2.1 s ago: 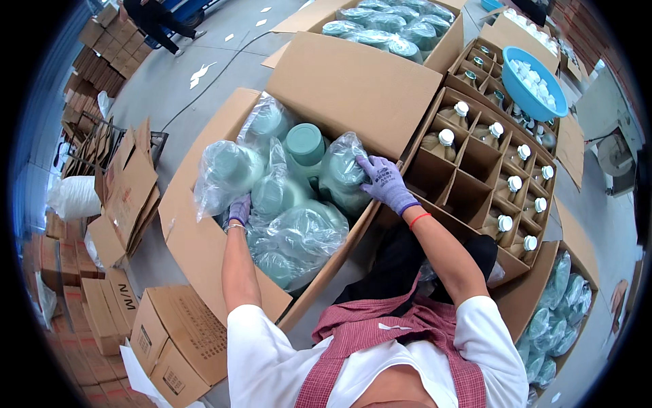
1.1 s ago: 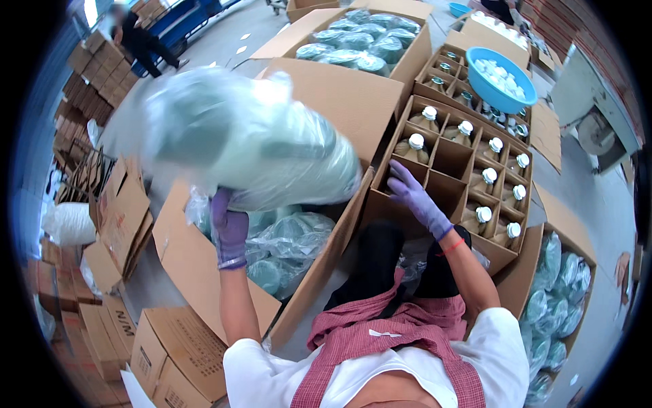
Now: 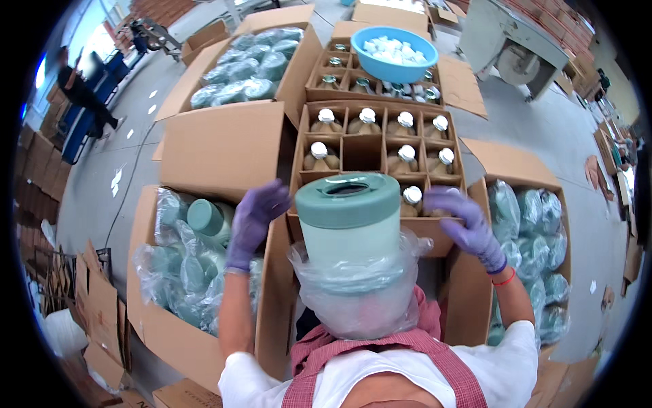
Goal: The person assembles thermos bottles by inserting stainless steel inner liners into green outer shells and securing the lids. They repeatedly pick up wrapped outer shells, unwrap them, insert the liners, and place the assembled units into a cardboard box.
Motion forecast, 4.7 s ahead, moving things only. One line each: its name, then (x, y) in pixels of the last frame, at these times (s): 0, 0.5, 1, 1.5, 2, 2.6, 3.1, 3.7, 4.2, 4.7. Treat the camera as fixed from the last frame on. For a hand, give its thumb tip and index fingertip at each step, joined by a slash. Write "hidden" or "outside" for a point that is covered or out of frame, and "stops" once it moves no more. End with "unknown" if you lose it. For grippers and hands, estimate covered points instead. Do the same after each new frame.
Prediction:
green thermos shell in plastic wrap: (352, 260) (352, 252) (351, 255) (351, 255) (351, 255) (351, 255) (351, 255) (355, 262) (349, 282) (391, 285)
green round thermos base cap: (347, 199) (334, 195) (326, 150) (252, 178) (256, 159) (256, 175) (324, 177) (355, 204) (349, 244) (414, 224)
silver thermos liner: (320, 157) (320, 157) (320, 157) (314, 161) (324, 107) (337, 210) hidden hidden hidden hidden
left hand: (254, 190)/(277, 186) (298, 176)/(319, 166) (311, 153)/(292, 135) (276, 177)/(285, 160) (294, 146)/(317, 135) (262, 197)/(286, 183) (308, 189)/(299, 166) (342, 213)/(344, 196) (326, 230)/(344, 229) (377, 317)/(359, 273)
right hand: (440, 226)/(430, 207) (374, 203)/(352, 189) (375, 113)/(336, 122) (315, 166)/(309, 149) (367, 154)/(353, 109) (349, 195)/(329, 181) (378, 150)/(371, 137) (392, 184)/(366, 186) (382, 280)/(375, 246) (392, 242)/(419, 217)

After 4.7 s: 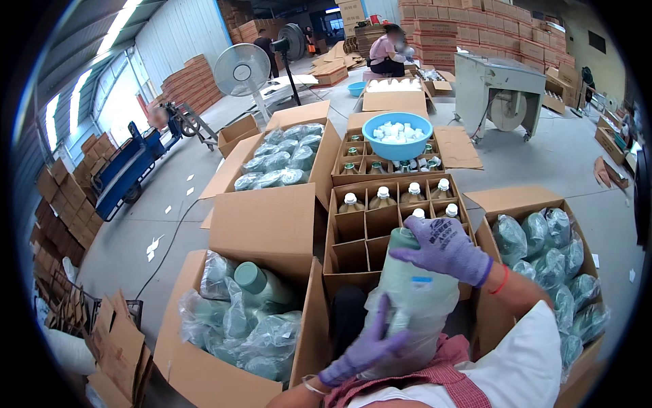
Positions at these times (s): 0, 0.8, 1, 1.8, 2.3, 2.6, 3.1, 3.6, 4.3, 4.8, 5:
green thermos shell in plastic wrap: (410, 306) (400, 352) (393, 340) (366, 307) (290, 315) (247, 307) (292, 296) (285, 286) stops
green round thermos base cap: (410, 240) (398, 322) (411, 300) (359, 244) hidden hidden hidden hidden hidden hidden hidden
green thermos shell with cartoon print: (265, 287) (265, 287) (265, 287) (265, 287) (265, 287) (265, 287) (265, 287) (265, 287) (244, 278) (302, 249) (375, 293)
green round thermos base cap: hidden hidden hidden hidden hidden hidden hidden hidden hidden (341, 187) (372, 221)
left hand: (399, 327)/(381, 298) (371, 290)/(385, 284) (366, 310)/(373, 300) (310, 265)/(312, 254) (291, 367)/(282, 356) (262, 338)/(260, 334) (314, 302)/(313, 304) (233, 293)/(233, 294) (237, 296)/(235, 290) (291, 297)/(282, 282) (333, 286)/(337, 277)
right hand: (396, 253)/(413, 236) (407, 324)/(408, 299) (412, 310)/(432, 286) (403, 293)/(374, 238) (304, 208)/(301, 213) (292, 258)/(297, 258) (273, 284)/(259, 260) (288, 287)/(280, 269) (285, 286)/(284, 267) (357, 188)/(342, 197) (395, 202)/(388, 210)

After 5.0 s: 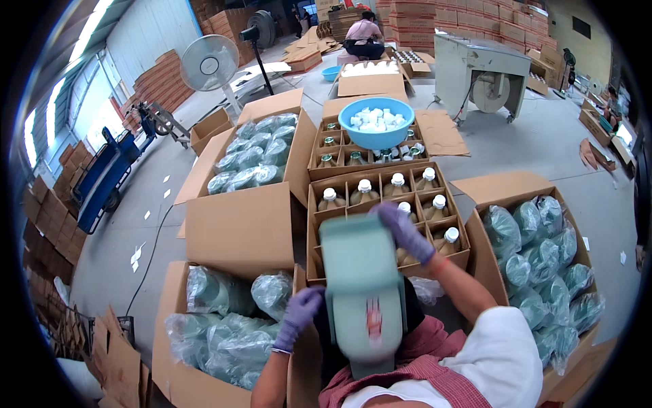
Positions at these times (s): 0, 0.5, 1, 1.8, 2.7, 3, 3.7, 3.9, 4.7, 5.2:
green round thermos base cap: (354, 228) (359, 244) (345, 251) (322, 224) (271, 238) (265, 242) (277, 243) (287, 237) (348, 246) (356, 247)
silver thermos liner: (330, 201) (330, 201) (330, 201) (330, 201) (313, 180) (320, 194) (334, 254) (332, 256) hidden hidden
left hand: (318, 297)/(321, 287) (299, 247)/(314, 244) (326, 244)/(321, 221) (324, 217)/(306, 210) (302, 212)/(312, 203) (313, 238)/(319, 228) (288, 262)/(288, 250) (277, 252)/(272, 241) (317, 240)/(329, 232) (345, 239)/(343, 236)
right hand: (379, 206)/(371, 214) (389, 219)/(375, 222) (375, 214)/(354, 225) (325, 211)/(323, 211) (329, 211)/(312, 197) (354, 209)/(342, 166) (337, 246)/(341, 243) (339, 253)/(335, 247) (368, 225)/(360, 226) (362, 229)/(351, 234)

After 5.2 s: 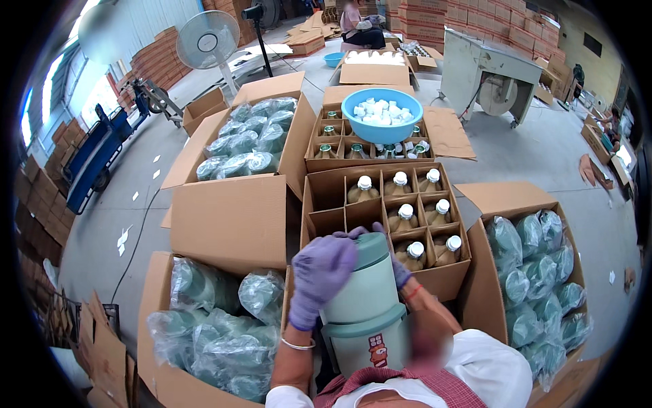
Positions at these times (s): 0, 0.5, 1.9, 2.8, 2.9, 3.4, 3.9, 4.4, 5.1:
green thermos shell with cartoon print: (362, 311) (366, 323) (392, 358) (360, 330) (355, 325) (356, 307) (356, 307) (356, 307) (359, 323)
green round thermos base cap: (359, 250) (346, 257) (406, 301) (378, 265) (375, 270) (295, 294) (295, 294) (295, 294) (349, 255)
clear plastic bag: (420, 300) (420, 300) (420, 300) (420, 300) (420, 300) (420, 300) (379, 252) (356, 243) (357, 325)
left hand: (353, 249)/(350, 244) (328, 238)/(348, 243) (341, 337)/(355, 333) (220, 291)/(224, 285) (206, 286)/(207, 281) (267, 257)/(277, 251) (345, 235)/(356, 238) (309, 245)/(315, 245) (322, 370)/(308, 352)
right hand: (370, 235)/(357, 239) (352, 250)/(349, 250) (418, 326)/(402, 320) (356, 275)/(349, 267) (344, 277)/(352, 266) (408, 302)/(416, 289) (354, 211)/(358, 218) (385, 231)/(388, 225) (427, 356)/(423, 342)

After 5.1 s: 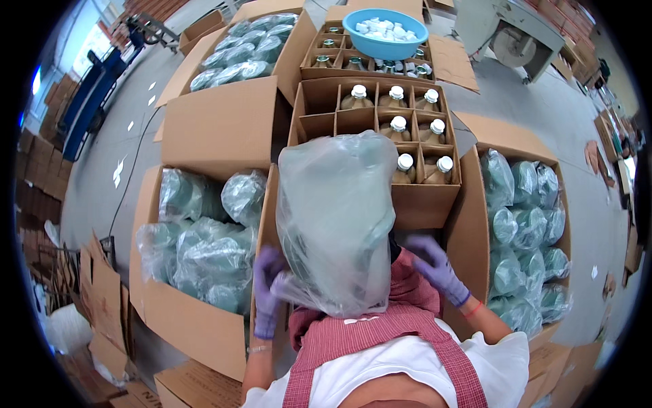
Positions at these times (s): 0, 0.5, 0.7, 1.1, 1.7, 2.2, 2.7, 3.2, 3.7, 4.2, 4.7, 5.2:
green thermos shell with cartoon print: (338, 226) (224, 222) (197, 212) (206, 194) stops
clear plastic bag: (334, 224) (210, 218) (201, 217) (210, 198) (200, 202) stops
green thermos shell in plastic wrap: (188, 196) (188, 196) (188, 196) (182, 193) (162, 187) (327, 174) (344, 218) (346, 221) (350, 222) (346, 220) (348, 231) (335, 208)
green round thermos base cap: hidden hidden hidden hidden hidden (333, 71) (332, 151) (338, 151) (344, 156) (337, 143) (318, 136) (329, 122)
left hand: (296, 276)/(284, 255) (255, 249)/(249, 240) (223, 235)/(222, 228) (169, 208)/(172, 206) (174, 201)/(172, 199) (298, 228)/(302, 218) (247, 134)/(275, 117) (315, 124)/(338, 132) (307, 162)/(310, 152) (302, 141)/(318, 126) (381, 158)/(360, 111) (293, 131)/(312, 104)
right hand: (405, 276)/(403, 260) (286, 251)/(266, 243) (184, 181)/(178, 177) (251, 178)/(254, 177) (242, 178)/(243, 170) (365, 88)/(335, 94) (376, 221)/(380, 159) (417, 192)/(412, 170) (382, 132)/(373, 144) (346, 155)/(337, 124) (338, 97)/(322, 86) (349, 110)/(331, 104)

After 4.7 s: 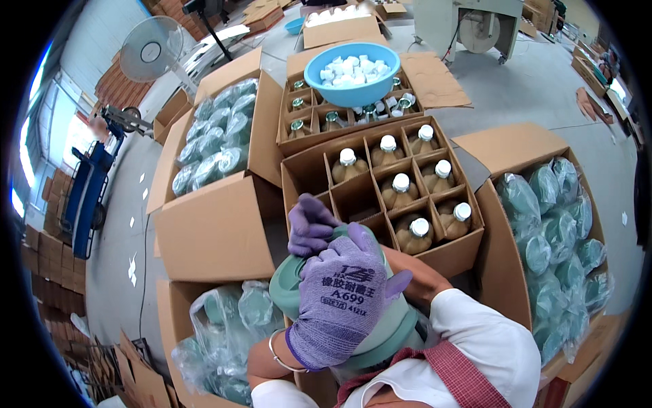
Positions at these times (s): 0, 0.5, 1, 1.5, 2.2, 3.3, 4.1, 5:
green thermos shell in plastic wrap: (377, 331) (357, 315) (361, 309) (361, 309) (361, 309) (361, 309) (361, 309) (368, 323)
green round thermos base cap: (316, 277) (322, 266) (298, 187) (306, 196) (239, 247) (295, 234) (302, 231) (343, 277)
silver thermos liner: (348, 166) (348, 166) (348, 166) (346, 167) (284, 206) (330, 283) (318, 288) hidden
left hand: (394, 280)/(355, 232) (285, 294)/(296, 237) (303, 199)/(288, 192) (287, 217)/(293, 202) (286, 231)/(299, 211) (282, 244)/(272, 235) (296, 239)/(283, 231) (290, 291)/(314, 267)
right hand: (323, 211)/(300, 207) (341, 250)/(317, 238) (312, 207)/(301, 182) (343, 177)/(339, 159) (344, 212)/(324, 147) (322, 276)/(352, 249) (334, 287)/(327, 267) (381, 262)/(376, 237)

